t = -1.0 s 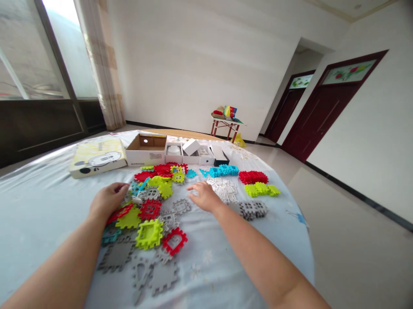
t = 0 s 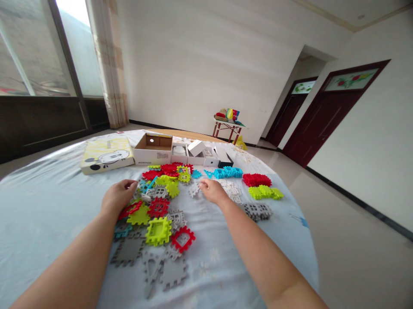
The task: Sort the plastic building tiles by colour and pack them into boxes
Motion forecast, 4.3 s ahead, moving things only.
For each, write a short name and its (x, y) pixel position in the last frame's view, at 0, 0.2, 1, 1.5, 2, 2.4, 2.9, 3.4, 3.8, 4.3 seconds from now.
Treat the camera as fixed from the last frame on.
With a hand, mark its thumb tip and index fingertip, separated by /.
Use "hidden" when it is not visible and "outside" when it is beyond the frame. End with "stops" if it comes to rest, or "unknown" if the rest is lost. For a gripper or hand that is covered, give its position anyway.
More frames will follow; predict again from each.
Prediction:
grey square tile with window holes: (194, 190) (195, 192) (210, 192) (268, 201) (266, 209) (266, 209) (266, 209) (266, 209) (266, 209) hidden
grey square tile with window holes: (176, 218) (176, 218) (176, 218) (176, 218) (176, 218) (176, 218) (184, 208) (195, 207) (217, 195) (254, 208)
right hand: (200, 186)/(198, 186) (196, 188)/(198, 183) (213, 202)/(206, 184) (272, 209)/(259, 192) (265, 202)/(252, 188) (198, 209)/(191, 200) (188, 209)/(190, 204) (192, 218)/(192, 202) (215, 205)/(211, 188) (253, 204)/(247, 191)

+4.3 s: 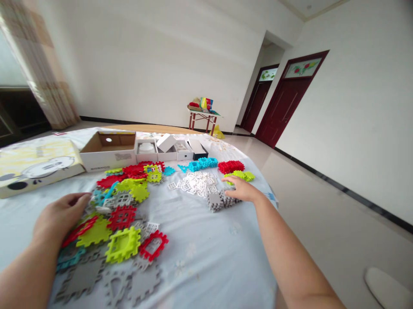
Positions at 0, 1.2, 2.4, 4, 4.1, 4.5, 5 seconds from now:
solid lime green tile: (139, 193) (142, 191) (172, 193) (230, 178) hidden hidden hidden
lime green square tile: (127, 186) (127, 186) (127, 186) (127, 186) (127, 186) (127, 186) (139, 188)
left hand: (93, 195)/(89, 196) (144, 201)/(137, 192) (174, 202)/(170, 184) (106, 179)/(95, 175) (96, 180)/(87, 179) (78, 191)/(75, 191) (88, 189)/(91, 187)
right hand: (228, 192)/(222, 180) (175, 216)/(168, 216) (181, 210)/(179, 190) (231, 173)/(226, 166) (222, 172)/(217, 166) (163, 189)/(156, 182) (145, 190)/(140, 185)

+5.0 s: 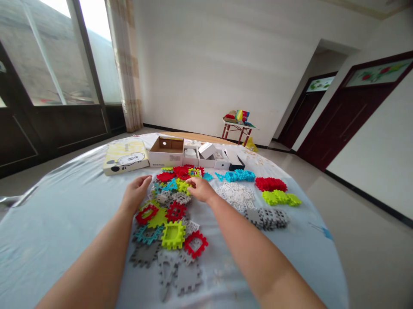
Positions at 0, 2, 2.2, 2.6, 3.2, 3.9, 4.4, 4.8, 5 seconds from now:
lime green square tile: (184, 186) (269, 194) stops
grey square tile with cutouts: (181, 198) (181, 198) (181, 198) (181, 198) (181, 198) (203, 199) (211, 196) (253, 208) (255, 211)
right hand: (189, 189)/(185, 183) (273, 202)/(262, 185) (274, 200)/(262, 183) (274, 197)/(264, 182) (206, 203)/(201, 193) (209, 196)/(208, 186) (209, 205)/(209, 189) (257, 215)/(245, 196) (261, 217)/(248, 199)

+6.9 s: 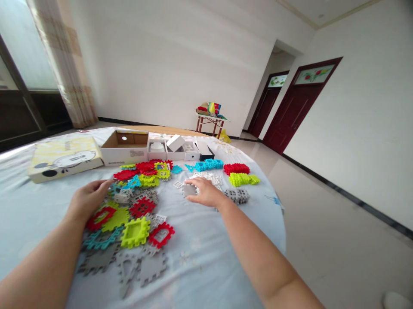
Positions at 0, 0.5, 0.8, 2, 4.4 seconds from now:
solid grey square tile: (190, 190) (234, 193) hidden hidden hidden
red tile with arched opening: (161, 234) (161, 234) (161, 234) (175, 201) (241, 167)
right hand: (189, 199)/(185, 184) (234, 195)/(228, 183) (214, 191)/(209, 181) (173, 211)/(174, 196) (242, 164)/(239, 160)

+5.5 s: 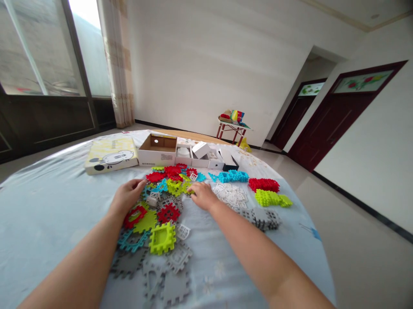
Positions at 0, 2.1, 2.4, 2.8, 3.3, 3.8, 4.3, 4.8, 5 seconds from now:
lime green window frame tile: (187, 186) (289, 197) (292, 202) (292, 202) (292, 202) (292, 202) (292, 202) hidden hidden
solid grey square tile: hidden (192, 203) (192, 203) (192, 203) (190, 205) (196, 201) (219, 199) (279, 209) (275, 213)
right hand: (192, 196)/(187, 193) (281, 193)/(288, 191) (277, 185)/(278, 184) (202, 203)/(198, 195) (194, 204)/(190, 206) (194, 209)/(196, 196) (223, 210)/(219, 191) (283, 216)/(272, 198) (283, 219)/(270, 201)

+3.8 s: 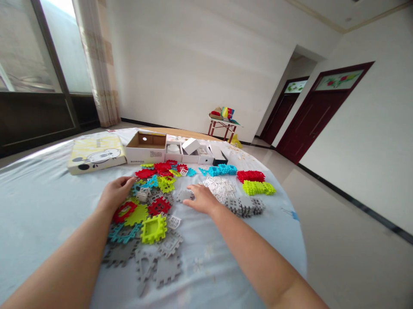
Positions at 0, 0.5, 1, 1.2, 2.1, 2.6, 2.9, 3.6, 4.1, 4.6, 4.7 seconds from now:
solid grey square tile: (185, 195) (206, 191) (262, 196) (258, 200) (261, 203) stops
left hand: (136, 179)/(134, 181) (135, 178)/(132, 179) (133, 178)/(130, 179) (133, 180)/(131, 179) (195, 189)/(192, 188) (196, 190)/(193, 189) (197, 194)/(194, 191) (202, 178)/(195, 181) (187, 198)/(183, 196) (186, 200)/(182, 198) (186, 200)/(181, 199)
right hand: (184, 202)/(185, 190) (211, 200)/(207, 183) (265, 202)/(256, 187) (265, 204)/(254, 190) (202, 219)/(194, 216) stops

